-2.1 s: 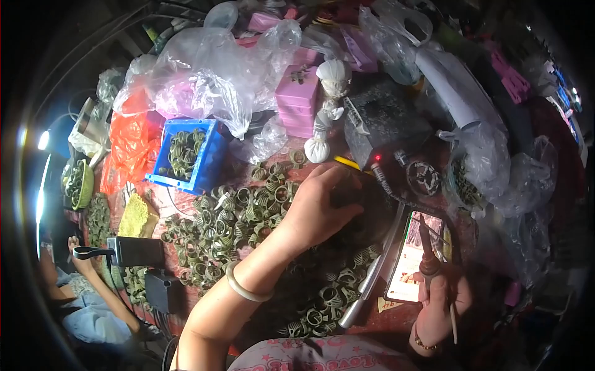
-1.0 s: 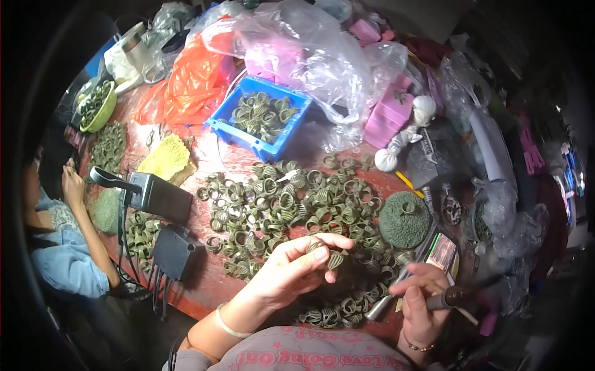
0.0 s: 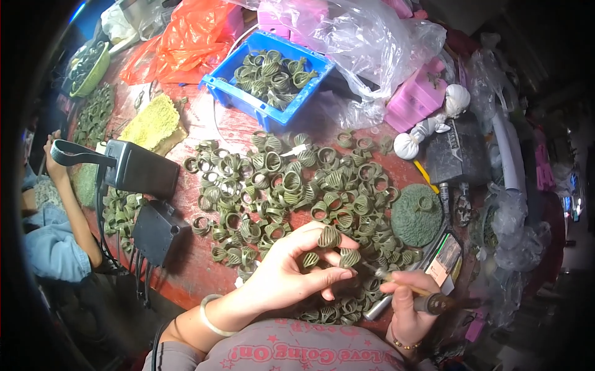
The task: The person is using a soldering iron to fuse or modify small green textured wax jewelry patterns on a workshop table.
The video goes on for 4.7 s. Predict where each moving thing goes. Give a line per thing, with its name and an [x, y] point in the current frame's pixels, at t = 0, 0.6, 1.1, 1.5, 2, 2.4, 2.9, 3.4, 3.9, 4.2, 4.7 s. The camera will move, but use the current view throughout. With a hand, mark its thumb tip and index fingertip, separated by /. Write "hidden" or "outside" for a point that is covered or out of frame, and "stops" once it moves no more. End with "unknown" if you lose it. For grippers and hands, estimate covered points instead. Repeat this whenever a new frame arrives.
soldering iron: [432, 303] [437, 305] [427, 311] [435, 311] [429, 313] [425, 311] [426, 309] [436, 312] [422, 310] [432, 307] [448, 301]
thin wooden-handled scraping tool: [418, 290] [423, 290] [424, 298] [429, 298] [425, 300] [422, 297] [423, 296] [428, 299] [421, 297] [424, 295] [428, 290]
green ribbed wax ring: [349, 258] [351, 261] [348, 272] [350, 275] [353, 279] [352, 277] [351, 276] [350, 274] [350, 272] stops
green ribbed wax ring: [329, 237] [337, 246] [338, 255] [340, 259] [344, 264] [342, 264] [339, 263] [338, 260] [337, 259] [337, 258] [330, 250]
green ribbed wax ring: [311, 260] [317, 265] [317, 271] [318, 274] hidden hidden hidden hidden hidden hidden [311, 268]
left hand: [347, 277]/[352, 245] [347, 275]/[359, 249] [344, 280]/[353, 266] [339, 282]/[350, 266] [340, 285]/[355, 269] [339, 282]/[353, 267] [337, 280]/[349, 265] [336, 281]/[349, 264] [337, 278]/[348, 263] [336, 278]/[347, 262] [337, 276]/[346, 256]
right hand: [396, 287]/[396, 275] [404, 287]/[403, 274] [390, 286]/[390, 278] [400, 292]/[396, 286] [387, 293]/[385, 289] [387, 293]/[385, 286] [389, 292]/[385, 285] [391, 300]/[388, 296] [385, 291]/[384, 283] [390, 293]/[388, 286] [409, 294]/[406, 284]

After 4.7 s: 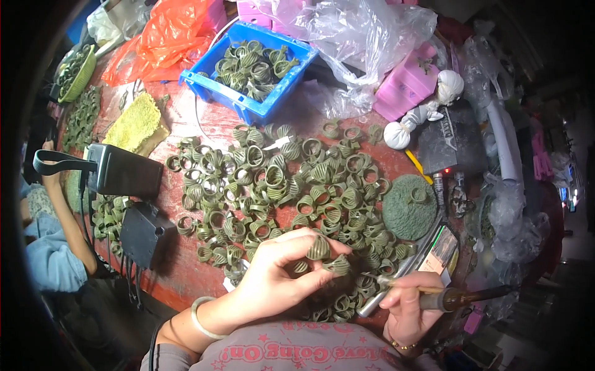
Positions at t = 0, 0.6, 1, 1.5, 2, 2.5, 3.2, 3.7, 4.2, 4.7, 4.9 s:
soldering iron: [444, 300] [384, 281] [379, 279] [374, 278] [379, 280] [382, 279] [391, 281] [390, 282] [396, 281] [375, 287] [370, 285]
thin wooden-handled scraping tool: [423, 288] [403, 305] [400, 303] [397, 301] [399, 303] [402, 302] [408, 303] [406, 303] [410, 302] [397, 307] [395, 306]
green ribbed wax ring: [338, 266] [329, 247] [321, 244] [321, 244] [322, 245] [321, 244] [321, 245] [316, 251] [304, 232] [319, 257] [318, 257]
green ribbed wax ring: [319, 248] [308, 226] [301, 221] [301, 222] [301, 222] [298, 221] [299, 224] [311, 227] [296, 209] [315, 230] [314, 230]
green ribbed wax ring: [300, 266] [294, 252] [291, 251] [291, 251] [291, 251] [290, 251] [291, 253] [296, 251] [296, 254] stops
left hand: [328, 274]/[336, 254] [325, 257]/[330, 231] [327, 252]/[326, 228] [326, 254]/[325, 230] [327, 252]/[325, 231] [326, 252]/[324, 230] [326, 251]/[326, 230] [319, 245]/[336, 240] [305, 242]/[321, 217] [326, 255]/[333, 254] [326, 252]/[337, 254]
right hand: [403, 293]/[399, 282] [372, 293]/[386, 277] [367, 292]/[385, 278] [364, 290]/[383, 277] [366, 291]/[385, 277] [370, 290]/[388, 277] [375, 293]/[391, 280] [376, 295]/[393, 281] [381, 293]/[397, 279] [365, 297]/[383, 283] [360, 297]/[380, 282]

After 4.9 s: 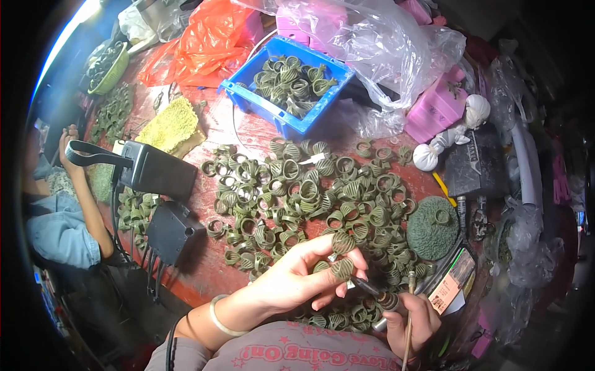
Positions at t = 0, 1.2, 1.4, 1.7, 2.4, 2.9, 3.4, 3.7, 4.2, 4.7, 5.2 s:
soldering iron: [389, 301] [411, 299] [415, 301] [415, 297] [407, 295] [399, 293] [398, 293] [407, 294] [407, 296] [401, 296] [395, 295]
thin wooden-handled scraping tool: [410, 322] [424, 319] [427, 320] [427, 319] [421, 319] [416, 316] [415, 316] [421, 318] [422, 318] [418, 316] [414, 318]
green ribbed wax ring: hidden [361, 227] [360, 227] [361, 248] [362, 251] [364, 255] [365, 256] [365, 257] [362, 258] [364, 257] [358, 254]
green ribbed wax ring: [342, 243] [342, 230] [343, 232] [344, 234] [340, 248] [342, 249] [342, 251] [343, 252] [337, 253] [338, 251] [331, 246]
green ribbed wax ring: [322, 267] hidden hidden [326, 259] [331, 263] [333, 265] [333, 265] [334, 266] [330, 266] [330, 265] [325, 263]
left hand: [351, 265]/[361, 268] [350, 252]/[338, 245] [354, 253]/[345, 245] [358, 264]/[354, 253] [361, 274]/[365, 259] [362, 282]/[368, 257] unknown
right hand: [378, 311]/[398, 298] [398, 309]/[415, 295] [402, 309]/[418, 296] [400, 307]/[417, 295] [393, 304]/[415, 293] [388, 301]/[407, 291] [387, 301]/[406, 292] [394, 303]/[413, 292] [393, 305]/[417, 291] [390, 303]/[410, 293] [384, 304]/[405, 295]

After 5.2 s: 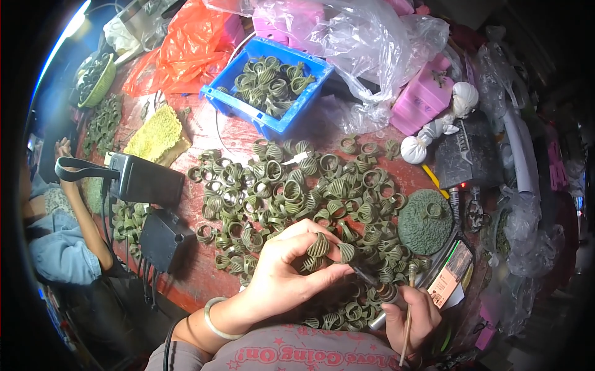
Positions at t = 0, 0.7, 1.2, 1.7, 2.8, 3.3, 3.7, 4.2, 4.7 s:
soldering iron: [388, 292] [406, 292] [472, 287] [478, 272] [453, 301] [442, 302] [443, 302] [444, 305] [441, 301]
thin wooden-handled scraping tool: [409, 315] [420, 313] [482, 326] [486, 301] [487, 336] [481, 332] [481, 331] [481, 336] [479, 331]
green ribbed wax ring: [346, 252] [345, 263] [337, 274] [338, 277] [355, 274] stops
green ribbed wax ring: [318, 246] [319, 233] [320, 248] [323, 245] [328, 244] [333, 248] stops
green ribbed wax ring: [312, 263] [319, 267] [309, 278] [312, 273] [317, 269] stops
left hand: [342, 270]/[336, 256] [350, 279]/[336, 249] [344, 289]/[338, 262] [348, 294]/[345, 261] [344, 274]/[357, 254] [348, 279]/[362, 257] stops
right hand: [377, 302]/[399, 291] [391, 304]/[408, 291] [468, 301]/[485, 289] [475, 281]/[489, 280] [460, 315]/[486, 295] [444, 317]/[472, 295] stops

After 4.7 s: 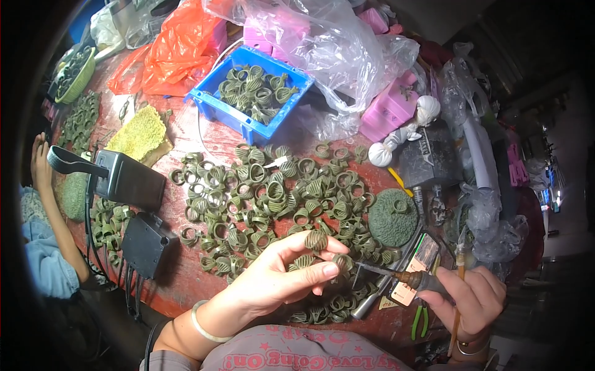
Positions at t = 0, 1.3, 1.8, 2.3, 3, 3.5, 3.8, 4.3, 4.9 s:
soldering iron: [417, 280] [406, 270] [389, 274] [390, 270] [391, 269] [417, 233] [428, 240] [420, 297] [423, 291]
thin wooden-handled scraping tool: [458, 301] [417, 296] [401, 298] [402, 300] [410, 291] [421, 255] [433, 269] [409, 284] [418, 283]
green ribbed wax ring: [342, 263] [335, 254] [328, 245] [335, 250] [384, 237] [407, 230] stops
green ribbed wax ring: [275, 191] [275, 191] [275, 191] [275, 191] [275, 191] [273, 190] [313, 226] [342, 255] [337, 251]
green ribbed wax ring: [316, 241] [306, 234] [299, 227] [305, 231] [332, 249] [305, 236] [288, 227] [320, 251] [313, 239]
green ribbed wax ring: [306, 262] [299, 257] [295, 246] [301, 250] [319, 270] [313, 267] [310, 266] [304, 263] [299, 260]
left hand: [335, 268]/[341, 250] [325, 258]/[335, 241] [315, 248]/[324, 229] [325, 256]/[329, 235] [347, 276]/[342, 267] [266, 206]/[255, 202] [306, 245]/[299, 237] [332, 273]/[332, 262] [330, 267]/[330, 255]
right hand: [423, 293]/[445, 271] [388, 281]/[405, 275] [380, 282]/[393, 275] [378, 280]/[391, 273] [373, 279]/[392, 255] [395, 240]/[417, 228] [404, 257]/[427, 241] [386, 282]/[386, 266] [392, 277]/[393, 266]

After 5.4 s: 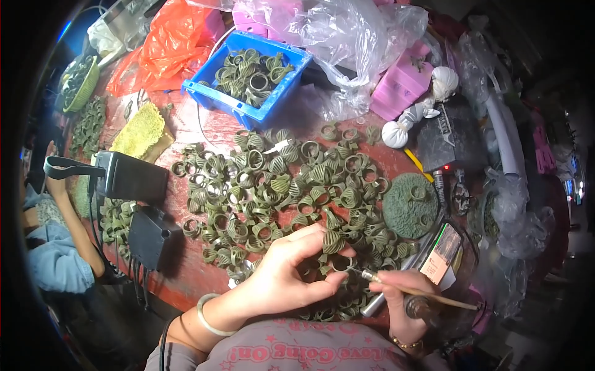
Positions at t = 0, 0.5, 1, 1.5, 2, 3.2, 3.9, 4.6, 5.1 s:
soldering iron: [417, 307] [415, 314] [422, 298] [408, 280] [396, 272] [390, 275] stops
green ribbed wax ring: [341, 262] [340, 265] [339, 265] [334, 251] [331, 245] [322, 249] [335, 245] stops
green ribbed wax ring: [333, 242] [335, 247] [335, 246] [311, 226] [312, 222] [305, 222] [312, 222] stops
left hand: [339, 276]/[345, 246] [335, 277]/[341, 257] [335, 277]/[341, 259] [334, 268]/[332, 243] [328, 258]/[336, 234] [316, 264]/[325, 235] [330, 259]/[334, 230] unknown
right hand: [380, 289]/[383, 278] [377, 288]/[386, 277] [387, 284]/[395, 270] [387, 283]/[408, 264] [389, 283]/[405, 266] [384, 286]/[402, 270] stops

